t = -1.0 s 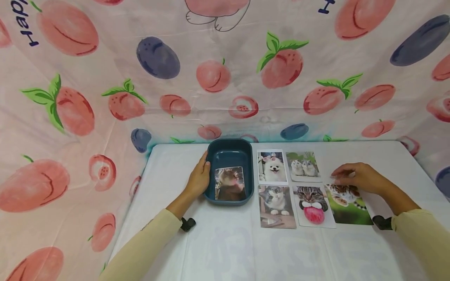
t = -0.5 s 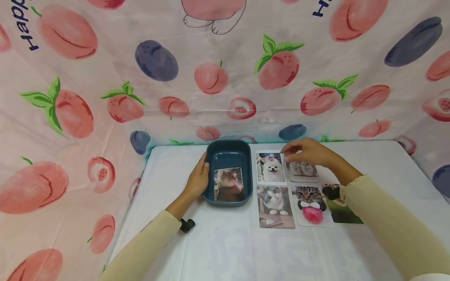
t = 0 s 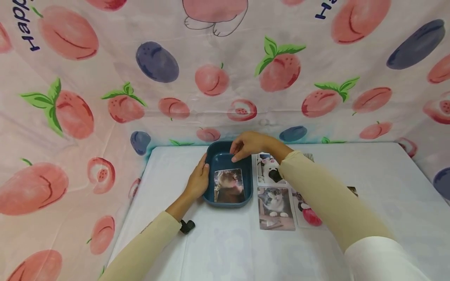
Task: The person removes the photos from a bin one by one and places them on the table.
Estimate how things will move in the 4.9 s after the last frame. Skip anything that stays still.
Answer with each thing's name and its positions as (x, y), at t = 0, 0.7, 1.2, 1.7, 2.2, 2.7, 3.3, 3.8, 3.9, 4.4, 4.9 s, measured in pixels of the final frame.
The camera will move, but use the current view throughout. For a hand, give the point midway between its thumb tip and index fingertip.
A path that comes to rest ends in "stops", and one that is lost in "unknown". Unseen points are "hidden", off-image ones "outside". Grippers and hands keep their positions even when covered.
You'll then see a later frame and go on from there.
brown animal photo: (229, 186) (229, 185) (228, 185) (229, 185) (259, 160) (315, 163) (338, 164) stops
right hand: (233, 157) (226, 172) (223, 171) (226, 169) (260, 144) (315, 147) (332, 149) (326, 151) (325, 152) (325, 153) (307, 140)

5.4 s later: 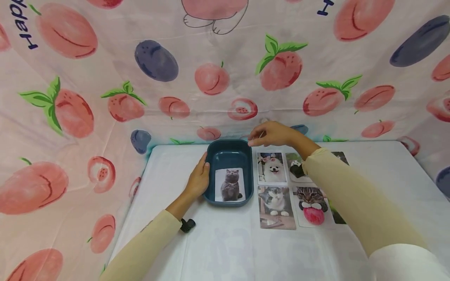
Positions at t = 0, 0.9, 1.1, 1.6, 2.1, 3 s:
gray cat photo with white background: (230, 184) (230, 184) (230, 184) (230, 185) (229, 183) (345, 166)
right hand: (250, 143) (218, 166) (218, 169) (220, 173) (222, 169) (337, 146)

